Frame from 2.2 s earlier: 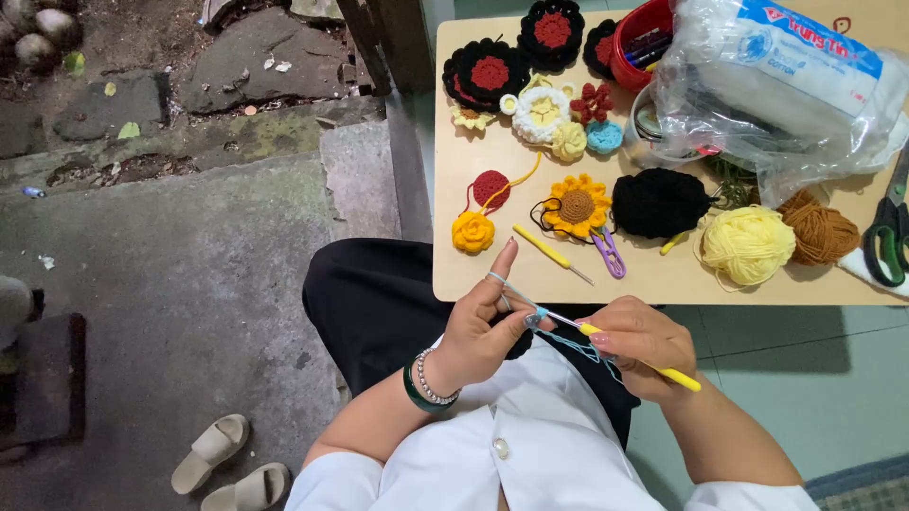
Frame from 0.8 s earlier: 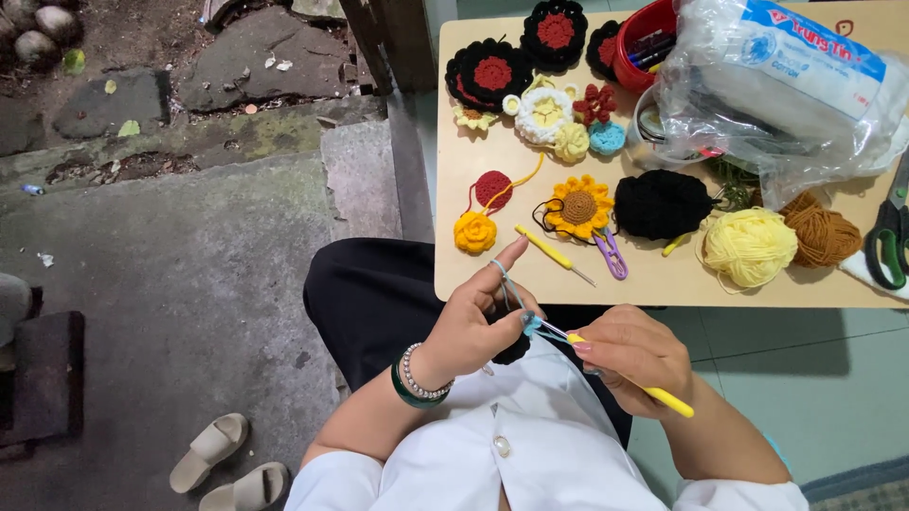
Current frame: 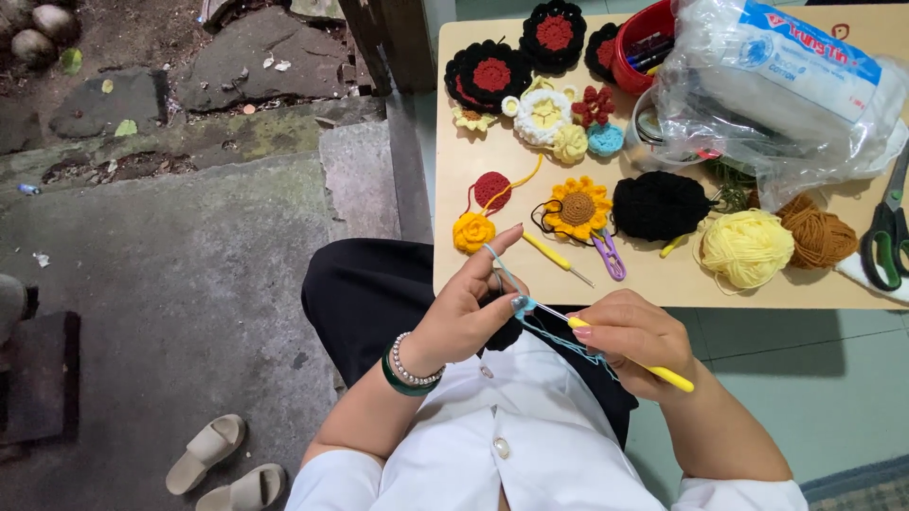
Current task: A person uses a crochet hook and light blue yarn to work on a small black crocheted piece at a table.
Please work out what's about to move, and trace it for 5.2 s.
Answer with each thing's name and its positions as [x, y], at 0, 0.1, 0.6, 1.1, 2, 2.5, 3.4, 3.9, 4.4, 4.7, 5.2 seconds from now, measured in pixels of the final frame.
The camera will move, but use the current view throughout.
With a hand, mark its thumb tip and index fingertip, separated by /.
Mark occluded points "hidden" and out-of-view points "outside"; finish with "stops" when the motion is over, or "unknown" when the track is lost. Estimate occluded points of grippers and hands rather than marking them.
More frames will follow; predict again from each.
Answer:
yellow-handled crochet hook: [611, 343] [615, 345] [605, 353] [606, 352] [586, 306] [590, 315] [611, 287] [602, 295] [586, 296] [600, 305] [581, 222]
small black crocheted piece with light blue yarn: [506, 329] [504, 328] [506, 335] [521, 323] [523, 308] [528, 298] [518, 294] [516, 295] [514, 294] [514, 293] [500, 282]
left hand: [518, 303]/[517, 228] [514, 299]/[513, 227] [526, 317]/[513, 232] [534, 326]/[524, 236] [488, 271]/[482, 231] [490, 267]/[483, 224] [526, 299]/[511, 238] [532, 299]/[528, 252] [515, 293]/[540, 273] [520, 287]/[537, 258] [483, 235]/[500, 230]
right hand: [588, 338]/[576, 340] [593, 339]/[582, 337] [587, 348]/[571, 346] [581, 346]/[574, 340] [589, 302]/[580, 296] [582, 306]/[578, 303] [593, 278]/[592, 278] [580, 288]/[581, 288] [564, 285]/[564, 285] [575, 290]/[569, 291] [584, 226]/[577, 211]

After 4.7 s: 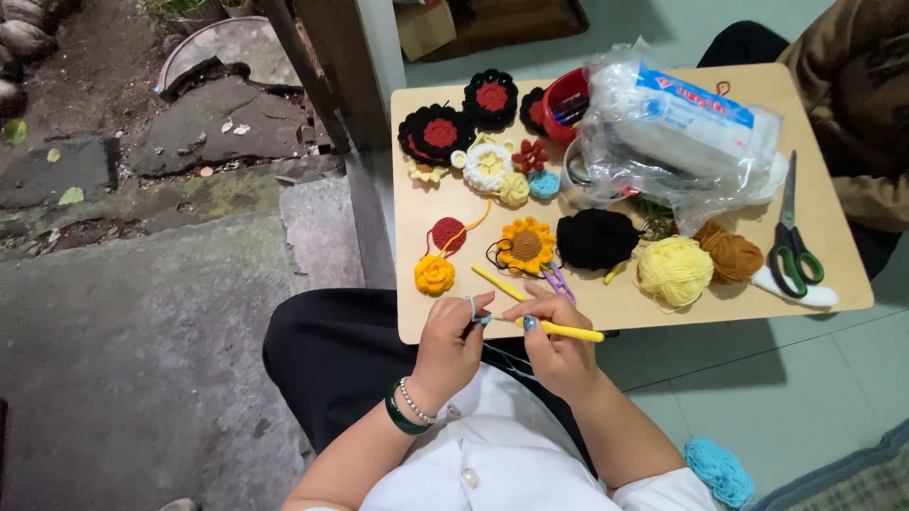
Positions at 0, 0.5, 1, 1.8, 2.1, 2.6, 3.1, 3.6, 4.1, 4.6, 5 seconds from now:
yellow-handled crochet hook: [547, 326] [531, 257] [541, 252] stops
small black crocheted piece with light blue yarn: [474, 326] [461, 318] [462, 306] [496, 312] [494, 319] [497, 343] [494, 352] [494, 358] [494, 360] [502, 333] [507, 325]
left hand: [480, 321]/[492, 292] [442, 275]/[458, 269] [435, 272]/[458, 261] [380, 263]/[364, 238] [434, 307]/[432, 304] [455, 280]/[476, 280] [433, 281]/[447, 257] [417, 270]/[424, 243] [388, 258]/[389, 233] [415, 309]/[423, 301] [491, 342]/[491, 306]
right hand: [528, 318]/[523, 319] [535, 261]/[527, 248] [446, 340]/[458, 275] [489, 324]/[496, 296] [487, 334]/[493, 304] [486, 347]/[483, 327] [487, 350]/[480, 339] [485, 355]/[477, 349] [486, 356]/[477, 352] [491, 342]/[496, 310] [495, 344]/[526, 311]

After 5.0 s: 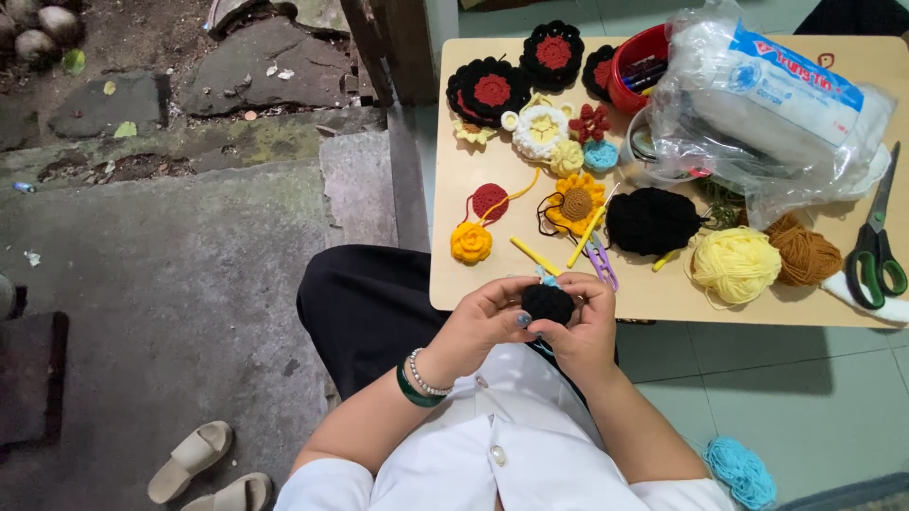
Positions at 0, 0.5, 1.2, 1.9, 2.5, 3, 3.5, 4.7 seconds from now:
small black crocheted piece with light blue yarn: [547, 302] [527, 304] [515, 311] [533, 290] [561, 290] [527, 300] [518, 311] [501, 313]
left hand: [529, 318]/[532, 280] [529, 316]/[520, 268] [528, 331]/[504, 300] [519, 310]/[500, 266] [530, 322]/[503, 259] [527, 312]/[524, 261] [529, 324]/[516, 268] [508, 313]/[511, 265]
right hand: [532, 321]/[570, 290] [517, 316]/[536, 291] [534, 319]/[529, 296] [533, 307]/[545, 276] [582, 290]/[560, 285] [538, 314]/[543, 295] [552, 295]/[539, 285] [555, 293]/[548, 289]

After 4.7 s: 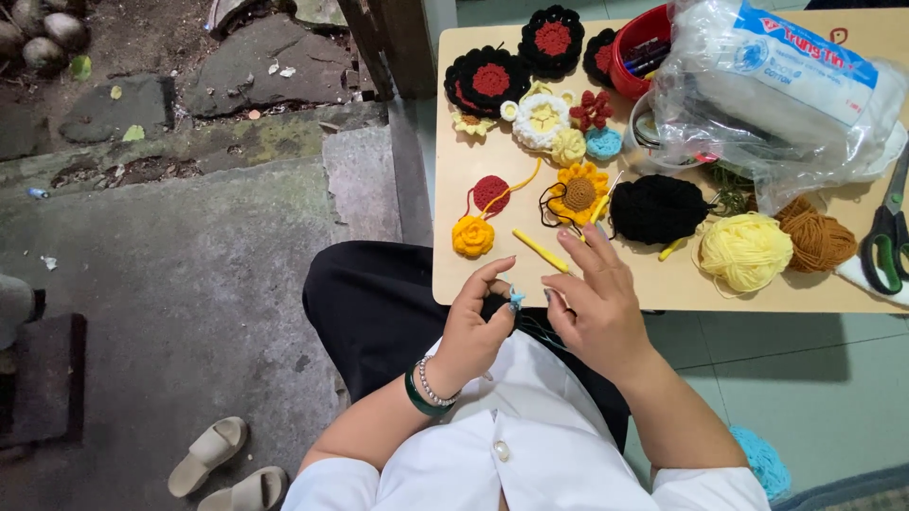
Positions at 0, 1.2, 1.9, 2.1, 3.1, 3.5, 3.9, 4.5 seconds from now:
yellow-handled crochet hook: [598, 212] [598, 212] [598, 212] [598, 212] [579, 327] [569, 327] [571, 328] [571, 310]
left hand: [507, 308]/[509, 260] [507, 303]/[496, 249] [502, 295]/[507, 273] [486, 290]/[497, 273] [500, 297]/[500, 279] stops
right hand: [553, 287]/[546, 282] [542, 293]/[532, 285] [603, 258]/[617, 243] [606, 249]/[613, 234] [555, 325]/[571, 328] [551, 325]/[564, 326] [553, 324]/[565, 325] [570, 308]/[578, 310]

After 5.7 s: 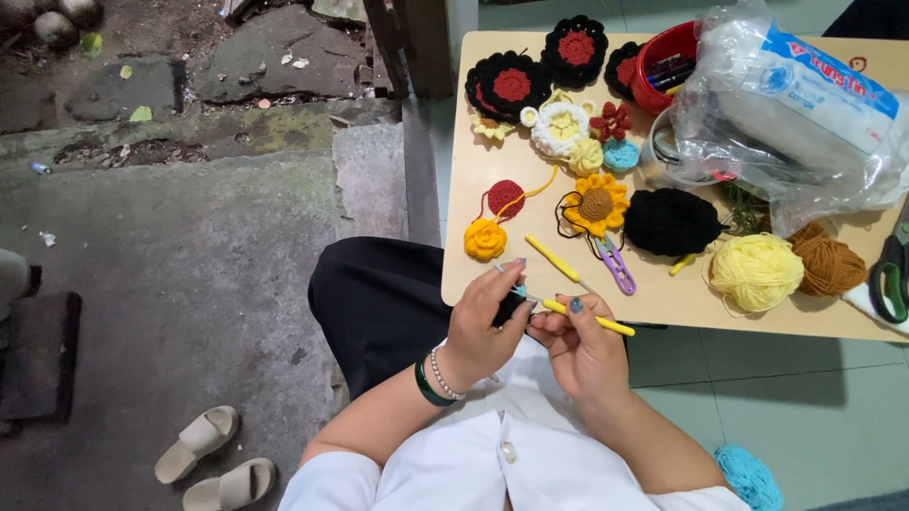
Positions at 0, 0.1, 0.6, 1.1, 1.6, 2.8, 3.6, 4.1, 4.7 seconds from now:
yellow-handled crochet hook: [575, 314] [569, 310] [579, 312] [608, 331] [628, 334] [626, 336] [586, 311] [593, 312] [592, 302]
small black crocheted piece with light blue yarn: [510, 305] [513, 305] [513, 303] [520, 331] [518, 345] [516, 330] [517, 317] [523, 320] [530, 315]
left hand: [527, 300]/[518, 262] [532, 297]/[526, 271] [528, 304]/[516, 264] [537, 319]/[536, 283] [536, 335]/[547, 308] [533, 331]/[546, 304] [536, 313]/[535, 265] [547, 331]/[535, 263] [536, 315]/[523, 253]
right hand: [575, 305]/[563, 303] [574, 303]/[559, 298] [590, 313]/[579, 300] [602, 340]/[589, 332] [626, 340]/[606, 338] [619, 340]/[605, 333] [597, 305]/[581, 304] [597, 302]/[592, 305] [596, 292]/[593, 297]

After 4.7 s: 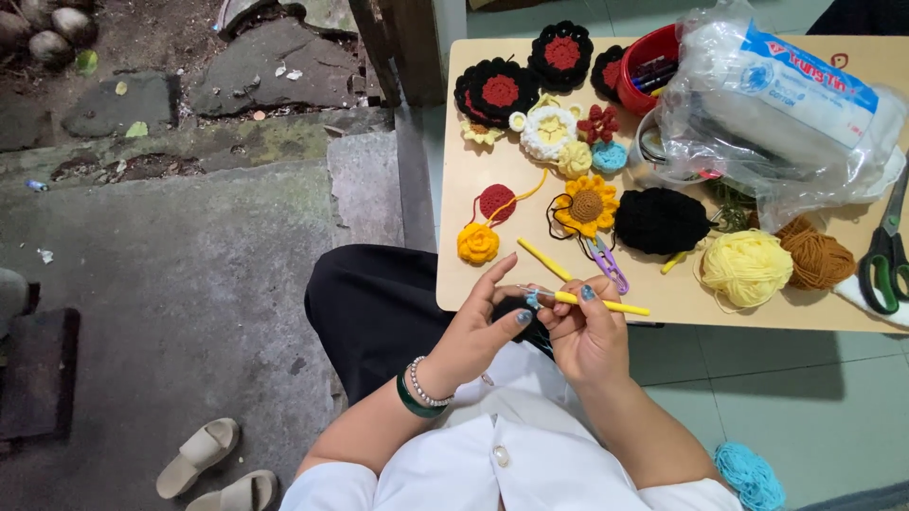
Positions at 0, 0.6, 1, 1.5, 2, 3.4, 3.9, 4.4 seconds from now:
yellow-handled crochet hook: [582, 301] [583, 302] [584, 311] [587, 307] [578, 307] [617, 340] [625, 330] [587, 322]
small black crocheted piece with light blue yarn: [520, 315] [526, 329] [523, 323] [528, 326] [521, 317] [521, 351] [516, 361] [536, 347]
left hand: [526, 315]/[511, 254] [521, 314]/[521, 274] [513, 290]/[525, 262] [528, 306]/[538, 267] [526, 298]/[526, 269] [530, 332]/[536, 286] [528, 343]/[548, 307] [531, 322]/[545, 284]
right hand: [585, 290]/[582, 295] [578, 293]/[582, 295] [577, 299]/[579, 303] [585, 294]/[584, 299] [577, 298]/[572, 301] [603, 345]/[593, 340] [620, 330]/[605, 327] [581, 314]/[579, 315]

